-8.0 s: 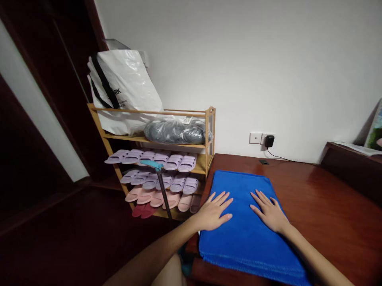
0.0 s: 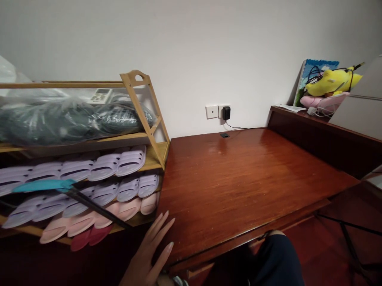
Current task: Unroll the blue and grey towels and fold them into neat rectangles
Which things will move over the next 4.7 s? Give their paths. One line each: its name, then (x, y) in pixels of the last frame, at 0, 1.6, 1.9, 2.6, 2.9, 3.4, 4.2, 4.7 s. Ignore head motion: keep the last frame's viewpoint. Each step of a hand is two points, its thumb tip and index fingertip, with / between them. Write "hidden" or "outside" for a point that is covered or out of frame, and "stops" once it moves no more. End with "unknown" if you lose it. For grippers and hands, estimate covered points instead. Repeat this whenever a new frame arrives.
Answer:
blue towel with white tag: hidden (259, 155) (259, 155) (250, 156) (242, 168) (242, 168) (242, 168) (224, 190)
rolled grey towel: hidden (279, 170) (279, 169) (278, 163) (276, 168) (278, 153) (283, 144) (283, 144)
left hand: (167, 244)/(173, 221) (170, 241)/(176, 218) (170, 241)/(176, 219) (167, 244)/(175, 221) (204, 244)/(212, 217) (194, 229)/(194, 210) (195, 227)/(193, 212) (207, 234)/(207, 211)

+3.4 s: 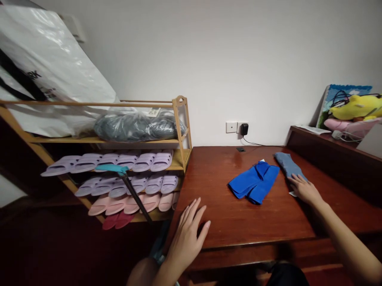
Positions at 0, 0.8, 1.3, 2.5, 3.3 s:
blue towel with white tag: (255, 182) (255, 182) (235, 199) (232, 204) (235, 211)
rolled grey towel: (292, 172) (294, 163) stops
left hand: (205, 224)/(207, 208) (206, 223)/(206, 210) (215, 230)/(218, 210) (220, 238)/(226, 228) (188, 220)/(191, 223)
right hand: (294, 185)/(289, 179) (284, 170)/(292, 170) (240, 196)/(240, 179) (237, 218)/(236, 210) (262, 205)/(262, 200)

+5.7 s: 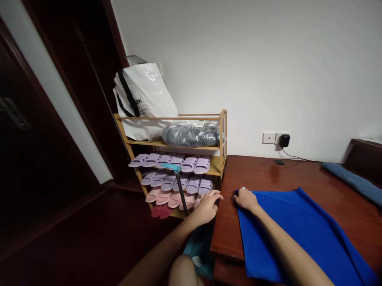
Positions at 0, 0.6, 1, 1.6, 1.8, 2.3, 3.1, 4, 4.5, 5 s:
blue towel with white tag: (295, 234) (294, 235) (296, 230) (290, 234) (291, 232) (306, 236) (298, 228) (304, 235) (312, 239) (311, 238)
left hand: (213, 207)/(224, 200) (227, 209)/(236, 206) (253, 226)/(255, 208) (236, 214)/(242, 201) (249, 208)/(246, 195) stops
right hand: (233, 196)/(238, 196) (243, 192)/(248, 199) (317, 208)/(321, 209) (350, 213)/(356, 216) (323, 222)/(328, 212) unknown

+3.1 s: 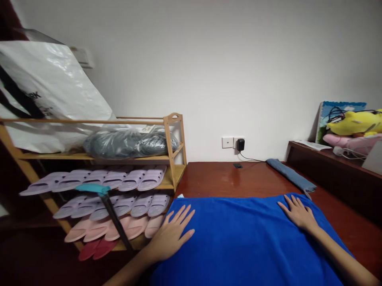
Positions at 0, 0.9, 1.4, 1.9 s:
blue towel with white tag: (248, 240) (248, 251) (254, 254) (253, 253)

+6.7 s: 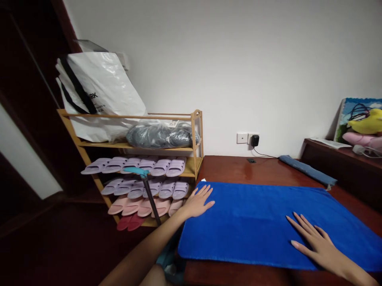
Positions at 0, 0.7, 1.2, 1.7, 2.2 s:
right hand: (293, 242)/(287, 218) (266, 250)/(258, 223) outside/(249, 276) (291, 220)/(285, 204) (309, 196)/(316, 191)

